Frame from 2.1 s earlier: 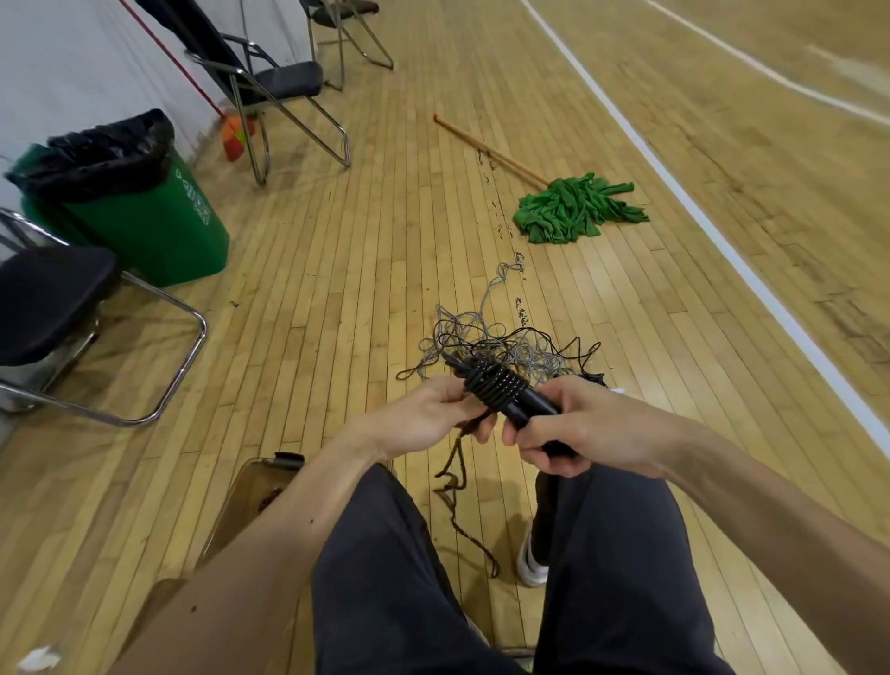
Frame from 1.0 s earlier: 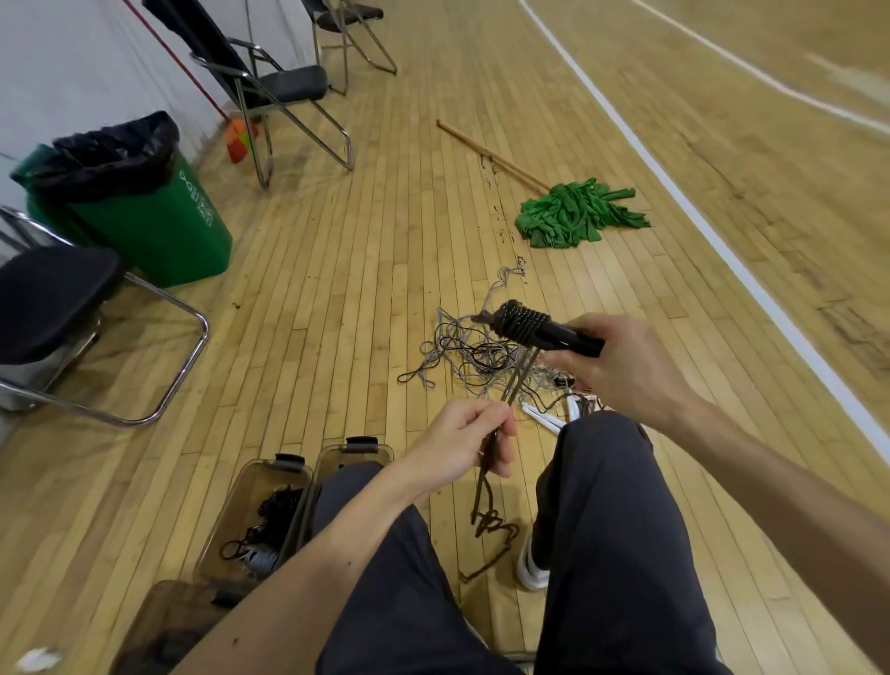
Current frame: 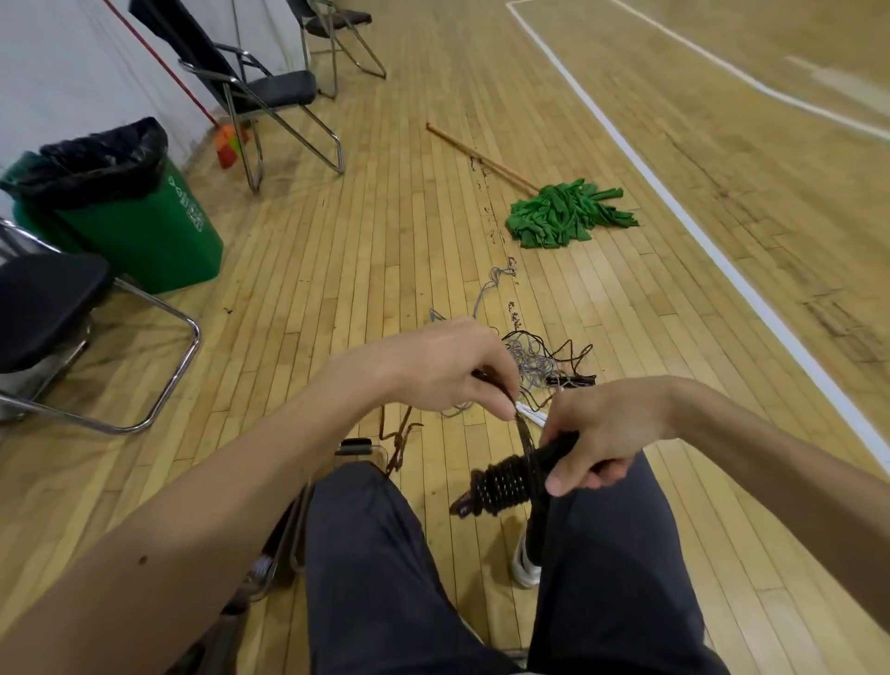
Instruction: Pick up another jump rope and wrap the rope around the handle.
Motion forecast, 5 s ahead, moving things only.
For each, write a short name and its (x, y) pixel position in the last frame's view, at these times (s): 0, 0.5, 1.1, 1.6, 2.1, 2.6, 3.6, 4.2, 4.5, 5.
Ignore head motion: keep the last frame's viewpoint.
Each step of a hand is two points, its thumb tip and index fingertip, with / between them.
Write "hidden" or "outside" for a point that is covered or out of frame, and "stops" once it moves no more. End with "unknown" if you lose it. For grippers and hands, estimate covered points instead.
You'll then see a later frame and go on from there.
black jump rope: (517, 479) (504, 444) (482, 337) (484, 325) (519, 295) (513, 345) (467, 464) (476, 403) (492, 379) (524, 353)
left hand: (518, 411)/(516, 408) (510, 377)/(513, 403) (504, 348)/(529, 358) (502, 376)/(511, 379) (491, 379)/(475, 414) (488, 366)/(457, 353) (500, 374)/(482, 382) (448, 410)/(441, 419) (481, 395)/(472, 434) (508, 430)/(508, 444)
right hand: (546, 490)/(581, 479) (538, 460)/(561, 464) (502, 364)/(502, 373) (491, 345)/(514, 363) (532, 323)/(543, 340) (537, 360)/(547, 369) (494, 488)/(523, 493) (494, 436)/(502, 446) (505, 432)/(514, 429) (531, 388)/(540, 398)

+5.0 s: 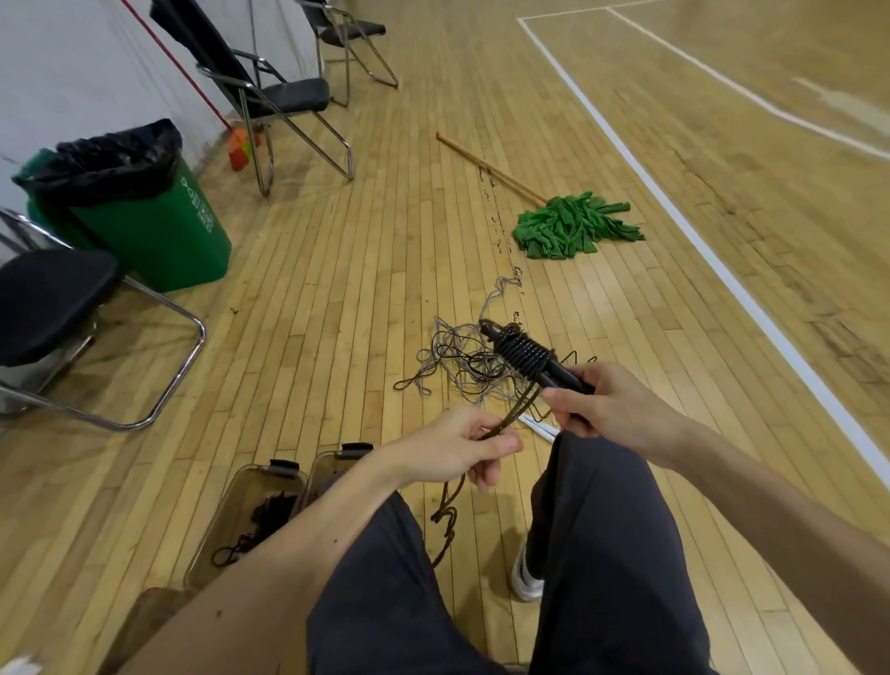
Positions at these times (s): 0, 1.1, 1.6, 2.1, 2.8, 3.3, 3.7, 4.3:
black jump rope: (534, 362) (500, 462) (490, 473) (511, 372) (556, 355) (549, 412) (479, 459) (507, 454)
left hand: (517, 439)/(515, 453) (540, 412)/(522, 384) (532, 418)/(519, 415) (514, 394)/(509, 412) (516, 422)/(495, 437) (536, 393)/(522, 397) unknown
right hand: (540, 397)/(550, 408) (529, 491)/(564, 497) (527, 508)/(566, 511) (534, 419)/(553, 434) (558, 388)/(568, 405) (528, 438)/(532, 437) (493, 516)/(500, 510) (518, 515)/(539, 523)

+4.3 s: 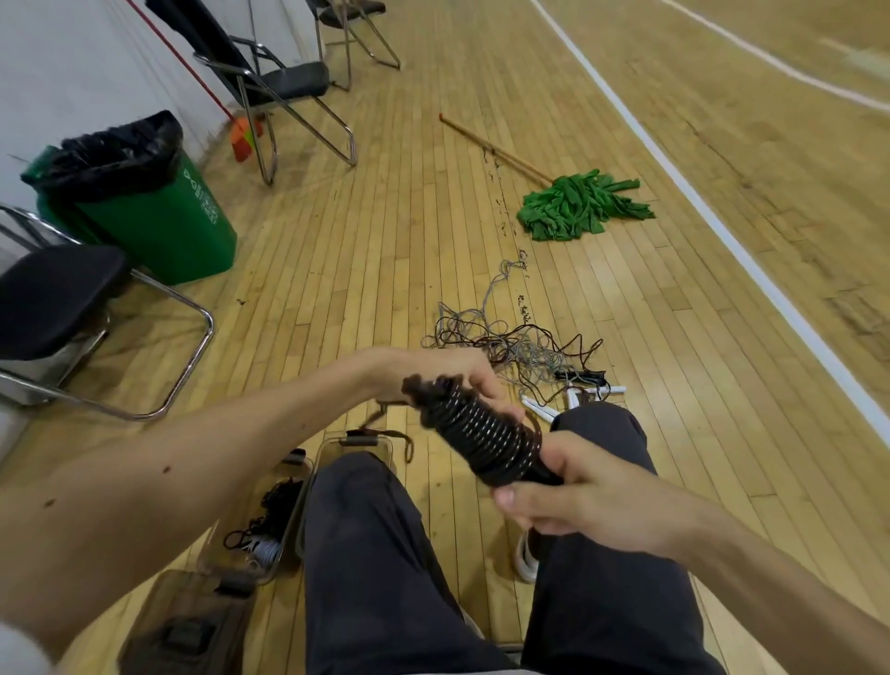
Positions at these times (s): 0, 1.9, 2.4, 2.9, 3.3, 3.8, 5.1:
black jump rope: (487, 438) (500, 432) (485, 483) (517, 392) (570, 377) (565, 388) (489, 453)
right hand: (493, 500)/(513, 508) (500, 487)/(524, 507) (498, 546)/(538, 573) (510, 453)/(531, 464) (570, 423)/(584, 428) (565, 428)/(575, 432) (503, 519)/(546, 530)

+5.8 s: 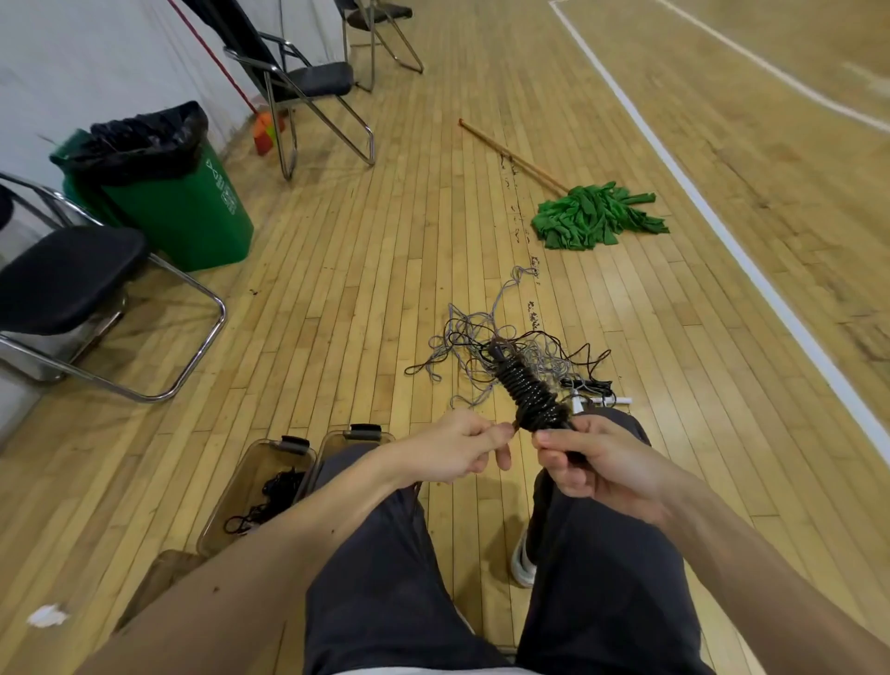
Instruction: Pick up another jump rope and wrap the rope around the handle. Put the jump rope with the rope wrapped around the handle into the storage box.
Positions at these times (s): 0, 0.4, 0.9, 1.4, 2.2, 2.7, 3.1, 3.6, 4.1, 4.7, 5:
black jump rope: (530, 397) (546, 412) (516, 482) (483, 527) (426, 411) (228, 434) (272, 453) (346, 481) (354, 461) hidden hidden
left hand: (513, 421)/(506, 466) (512, 450)/(487, 470) (519, 477)/(499, 450) (514, 503)/(503, 463) (403, 409)/(432, 402) (224, 422)/(245, 439) (274, 450)/(282, 465) (350, 472)/(351, 485) (351, 442)/(341, 455) (536, 412)/(532, 415) (527, 412)/(517, 405)
right hand: (530, 440)/(553, 448) (544, 453)/(557, 457) (530, 516)/(543, 518) (515, 553)/(549, 557) (434, 454)/(454, 462) (264, 459)/(260, 469) (284, 468)/(301, 461) (360, 476)/(354, 480) (371, 435)/(371, 440) (568, 423)/(565, 426) (552, 436)/(556, 423)

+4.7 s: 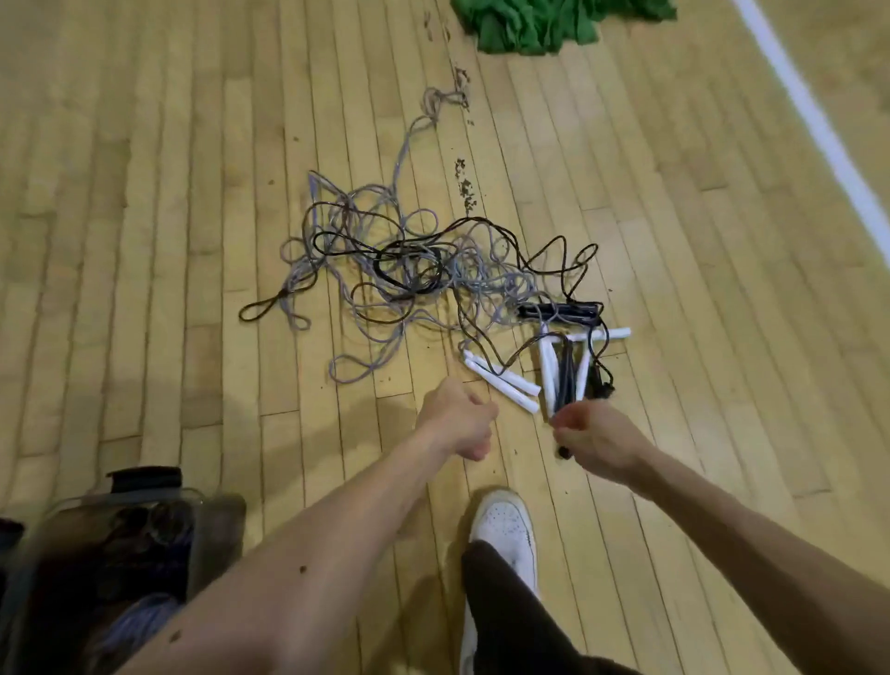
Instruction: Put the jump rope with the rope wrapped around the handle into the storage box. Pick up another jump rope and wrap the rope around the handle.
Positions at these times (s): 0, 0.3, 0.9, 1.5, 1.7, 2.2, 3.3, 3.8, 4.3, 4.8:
gray jump rope with white handles: (502, 381) (502, 381) (478, 489) hidden hidden hidden hidden hidden hidden hidden
left hand: (490, 409)/(484, 415) (468, 378)/(450, 363) (444, 464)/(441, 473) (175, 403)/(285, 391) unknown
right hand: (554, 429)/(545, 427) (513, 422)/(516, 390) (488, 505)/(496, 512) unknown

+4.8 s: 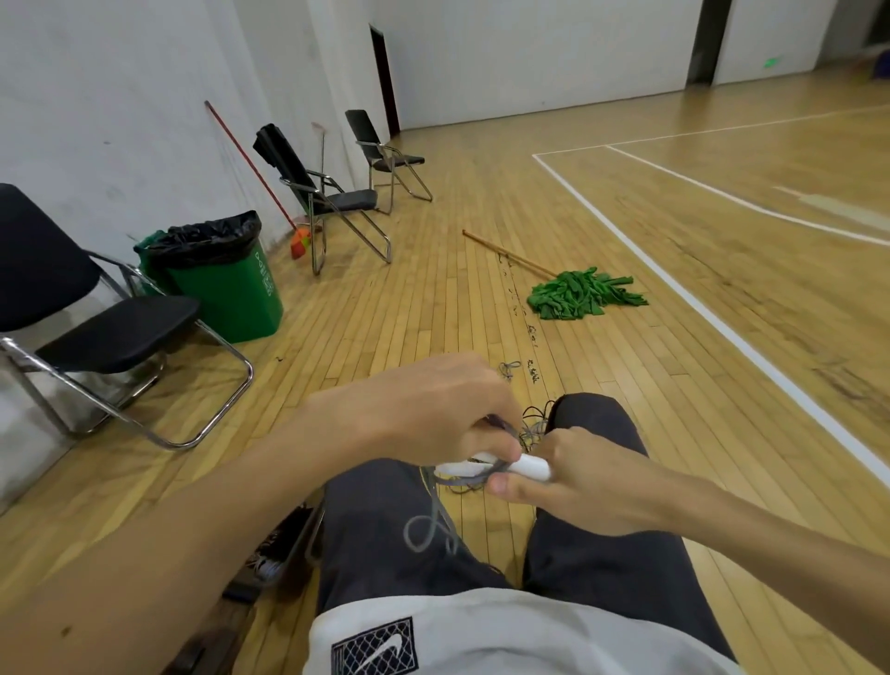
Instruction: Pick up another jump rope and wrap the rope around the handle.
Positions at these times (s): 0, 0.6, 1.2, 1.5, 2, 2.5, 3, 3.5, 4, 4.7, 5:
gray jump rope with white handles: (498, 468) (530, 458) (564, 232) (549, 250) (487, 315) (478, 353) (468, 205) (501, 168) (533, 197) (525, 307) (513, 330)
left hand: (519, 449)/(493, 458) (556, 411)/(542, 437) (535, 290)/(520, 341) (520, 294)/(489, 313) (519, 273)/(495, 270) (508, 284)/(499, 295) (489, 218)/(466, 223) (498, 190)/(488, 265) (516, 263)/(501, 297) (519, 251)/(484, 256) (514, 246)/(498, 239)
right hand: (489, 488)/(557, 496) (535, 472)/(593, 495) (559, 225)/(590, 297) (543, 241)/(586, 299) (482, 310)/(561, 340) (480, 350)/(559, 373) (472, 265)/(523, 275) (505, 215)/(542, 231) (549, 225)/(576, 227) (561, 340)/(597, 332) (546, 366)/(591, 353)

